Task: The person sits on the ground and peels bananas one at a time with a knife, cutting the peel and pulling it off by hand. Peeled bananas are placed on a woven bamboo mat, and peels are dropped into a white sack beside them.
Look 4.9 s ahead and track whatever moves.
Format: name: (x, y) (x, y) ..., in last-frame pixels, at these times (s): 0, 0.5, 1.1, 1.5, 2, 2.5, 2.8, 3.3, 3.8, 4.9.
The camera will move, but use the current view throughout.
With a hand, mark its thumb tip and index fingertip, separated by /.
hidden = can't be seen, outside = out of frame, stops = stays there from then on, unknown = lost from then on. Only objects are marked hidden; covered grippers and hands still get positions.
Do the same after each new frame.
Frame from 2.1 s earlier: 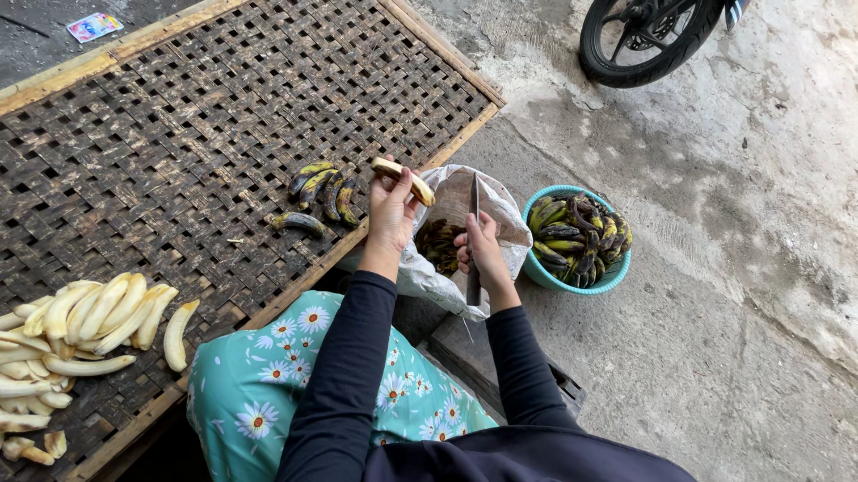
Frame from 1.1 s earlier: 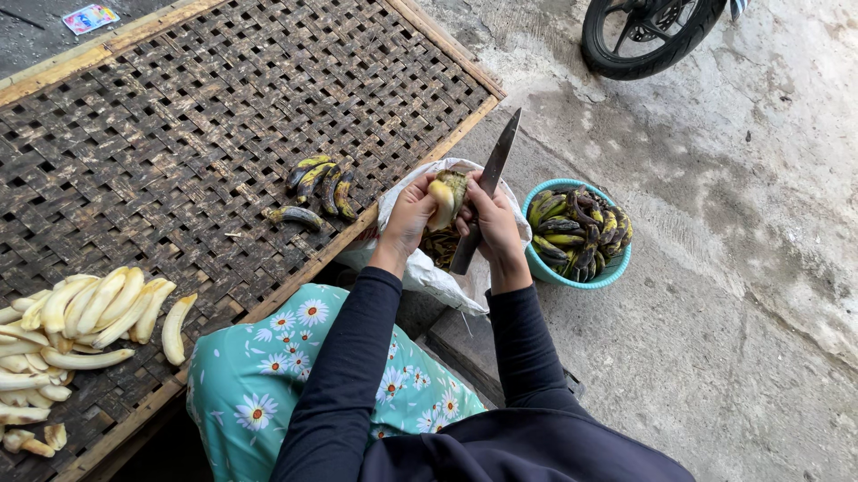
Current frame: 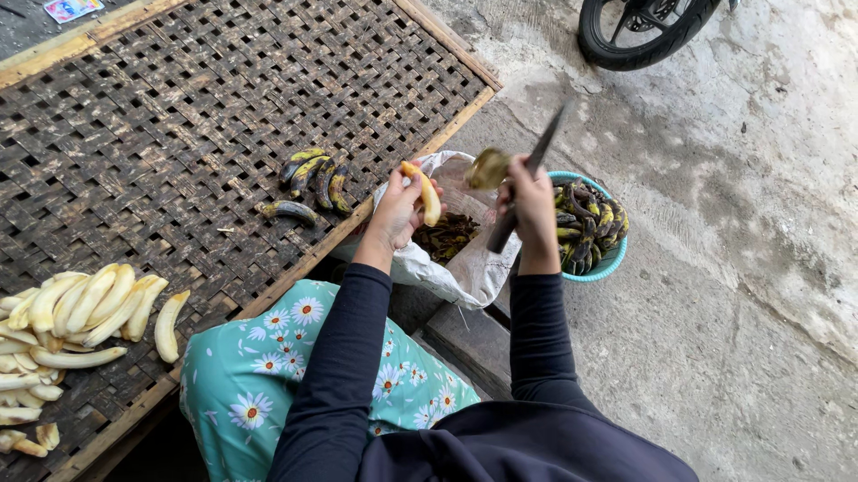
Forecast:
kitchen knife: (527, 177) (448, 224) (416, 242) (409, 239) (405, 236) (402, 209) (400, 192) (396, 163) (443, 208) (518, 341)
partly peeled banana: (425, 191) (422, 191) (390, 200) (384, 199) (388, 200) (391, 200) (389, 199) (252, 190) hidden hidden
small dark banana: (290, 209) (290, 209) (290, 209) (290, 209) (290, 209) (290, 209) (290, 209) (290, 209) (290, 209) (374, 144)
left hand: (417, 173)/(422, 165) (412, 170)/(409, 169) (360, 166)/(382, 159) (358, 164)/(383, 164) (367, 165)/(388, 169) (374, 164)/(393, 167) (374, 163)/(400, 160) (288, 145)/(289, 141) (149, 214)/(147, 192) (387, 142)/(379, 138)
right hand: (512, 161)/(508, 166) (424, 212)/(438, 192) (417, 247)/(413, 211) (413, 248)/(409, 213) (408, 240)/(405, 205) (408, 225)/(405, 193) (408, 212)/(402, 181) (384, 173)/(380, 111) (440, 220)/(458, 180) (523, 313)/(500, 316)

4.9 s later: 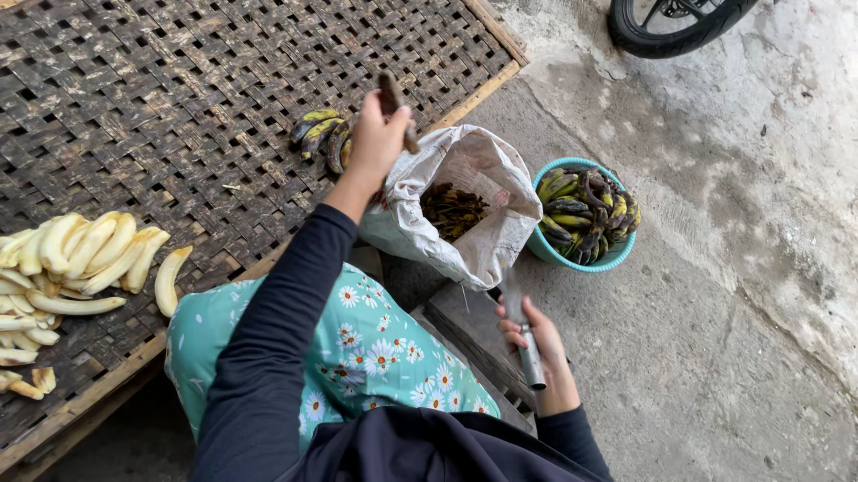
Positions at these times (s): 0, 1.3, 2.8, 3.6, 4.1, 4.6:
kitchen knife: (520, 325) (494, 181) (533, 153) (513, 164) (492, 180) (557, 152)
small dark banana: (397, 110) (485, 182) (471, 184) (476, 193) (457, 186) (448, 195)
left hand: (408, 109)/(399, 104) (470, 179)/(480, 159) (468, 180)/(480, 167) (468, 200)/(465, 177) (442, 158)/(460, 165) (454, 183)/(456, 165)
right hand: (529, 299)/(505, 300) (496, 173)/(492, 166) (526, 142)/(525, 146) (492, 166)/(483, 167) (471, 179)/(469, 179) (540, 137)/(531, 141)

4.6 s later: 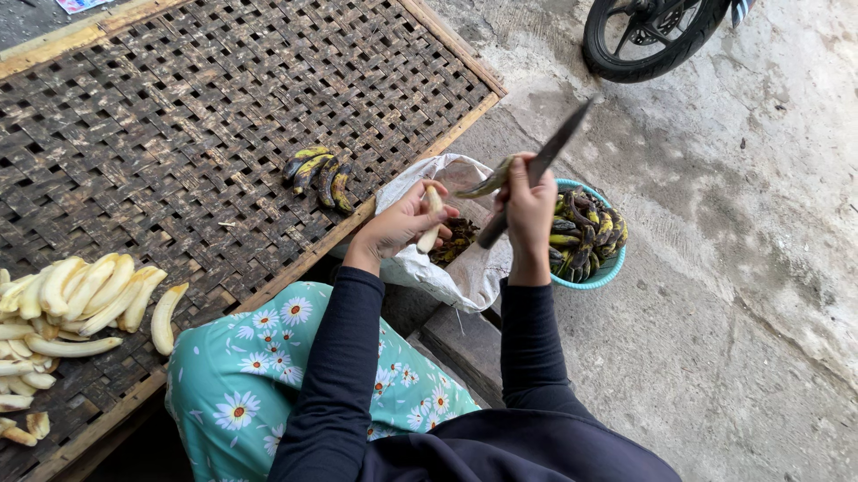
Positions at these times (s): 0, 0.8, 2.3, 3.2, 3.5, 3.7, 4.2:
kitchen knife: (534, 174) (449, 203) (488, 212) (410, 235) (407, 234) (404, 231) (411, 232)
small dark banana: (432, 220) (422, 206) (380, 195) (388, 199) (387, 198) (388, 200) (393, 201)
left hand: (439, 208)/(440, 191) (391, 169)/(431, 176) (357, 170)/(369, 163) (356, 174)/(375, 172) (353, 170)/(371, 169) (354, 168)/(373, 168) (367, 169)/(386, 172)
right hand: (516, 161)/(508, 166) (427, 198)/(433, 196) (461, 229)/(463, 215) (414, 250)/(411, 213) (415, 247)/(410, 216) (414, 242)/(409, 211) (412, 236)/(409, 202)

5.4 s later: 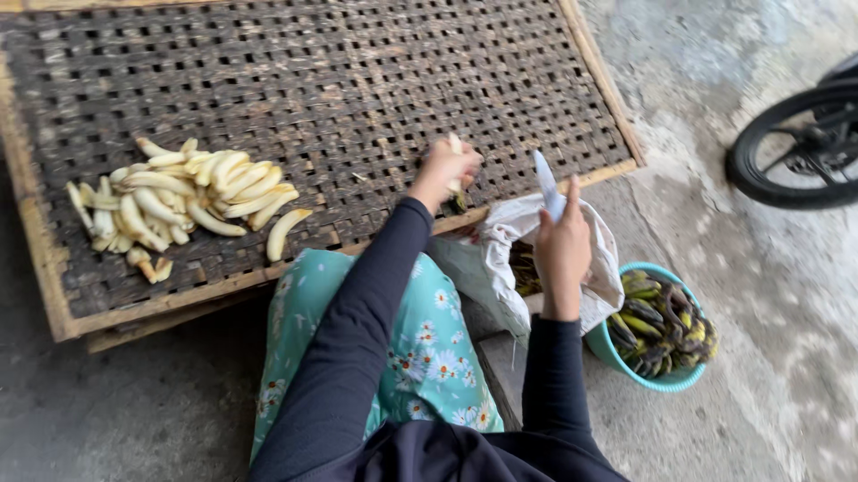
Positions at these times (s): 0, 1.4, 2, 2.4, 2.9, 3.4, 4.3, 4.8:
kitchen knife: (552, 198) (585, 303) (569, 227) (566, 239) (582, 233) (576, 266) (603, 223) (604, 275)
small dark banana: (454, 161) (187, 171) stops
blackened banana: hidden (453, 171) (536, 200) (545, 214) (560, 225) (549, 223) (566, 219) (510, 193)
left hand: (481, 154)/(476, 146) (462, 180)/(442, 177) (558, 220)/(561, 214) (562, 236)/(567, 230) (551, 229)/(552, 244) (557, 226)/(567, 233) (560, 234)/(557, 217) (498, 184)/(509, 179)
right hand: (541, 214)/(578, 179) (576, 314)/(605, 299) (564, 249)/(602, 219) (561, 253)/(584, 240) (584, 227)/(588, 222) (580, 246)/(582, 245) (584, 208)/(582, 209) (602, 251)/(593, 251)

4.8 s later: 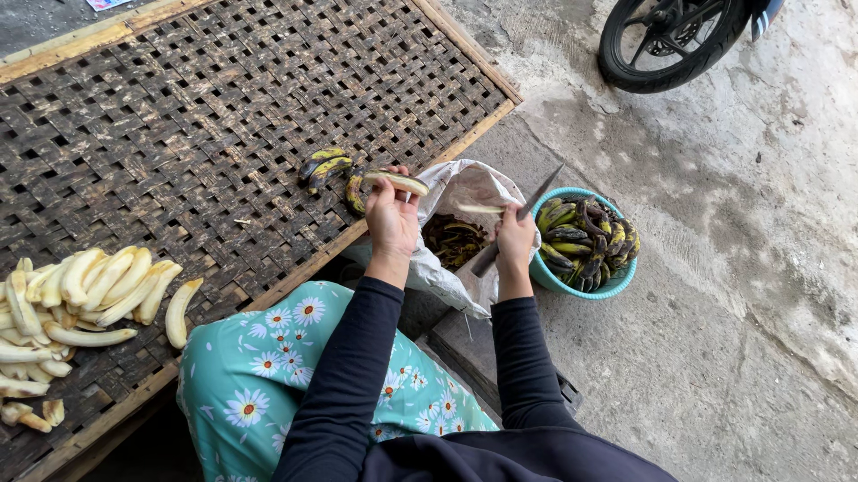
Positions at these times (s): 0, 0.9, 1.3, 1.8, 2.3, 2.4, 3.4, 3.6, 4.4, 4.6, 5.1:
kitchen knife: (517, 221) (493, 184) (541, 198) (431, 250) (415, 244) (412, 242) hidden hidden (343, 185) (392, 201) (487, 213)
blackened banana: (395, 182) (442, 201) (435, 192) (405, 204) (385, 199) (384, 199) (411, 210) (401, 205) (165, 260) (175, 253) (175, 253)
yellow and black mottled banana: (354, 191) (354, 191) (354, 191) (354, 191) (354, 191) (354, 191) (354, 191) (354, 191) (358, 178) (360, 187) (466, 173)
left hand: (381, 177)/(391, 168) (469, 222)/(459, 197) (424, 177)/(439, 169) (374, 167)/(390, 147) (350, 173)/(375, 163) (349, 174)/(372, 165) (384, 177)/(409, 178) (385, 174)/(408, 164) (171, 216)/(135, 195) (322, 201)/(312, 163) (459, 186)/(461, 162)
right hand: (507, 200)/(500, 203) (480, 174)/(484, 176) (524, 181)/(533, 169) (433, 258)/(428, 221) (420, 257)/(414, 222) (418, 255)/(413, 221) (420, 225)/(415, 195) (414, 221)/(409, 189) (349, 191)/(355, 185) (364, 174)/(368, 176) (487, 192)/(498, 160)

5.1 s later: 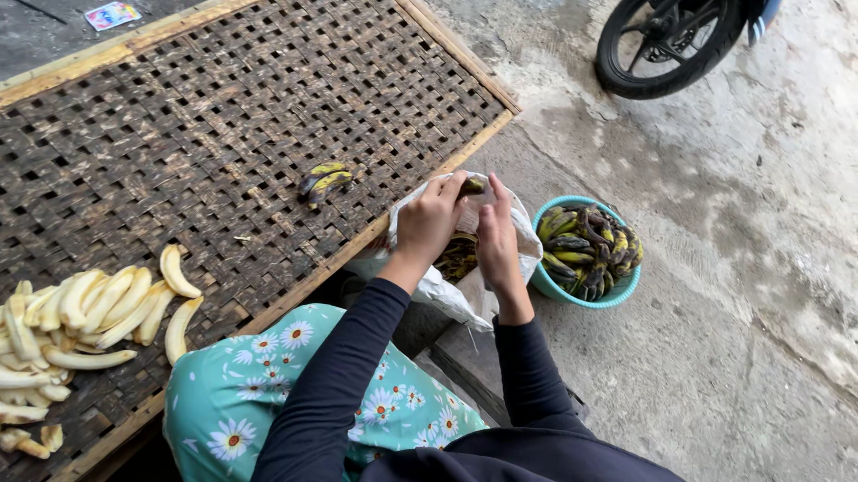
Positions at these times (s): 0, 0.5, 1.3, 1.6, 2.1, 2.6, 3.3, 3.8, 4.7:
kitchen knife: (488, 228) (471, 207) (479, 258) (493, 223) (499, 184) (515, 175) (503, 205) (481, 213) (516, 201)
yellow and black mottled banana: (466, 187) (460, 212) (399, 169) (438, 185) (467, 192) (464, 194) (420, 182) (419, 198) (418, 189)
left hand: (460, 200)/(461, 176) (462, 209)/(459, 186) (402, 172)/(390, 151) (442, 188)/(434, 170) (454, 201)/(455, 184) (451, 204)/(462, 182) (409, 179)/(415, 168) (392, 181)/(409, 177) (425, 182)/(400, 152)
right hand: (487, 206)/(499, 174) (470, 218)/(485, 192) (491, 227)/(470, 241) (481, 210)/(481, 203) (480, 178)/(479, 178) (482, 186)/(485, 182) (489, 192)/(485, 199) (454, 211)/(455, 196) (489, 186)/(498, 174)

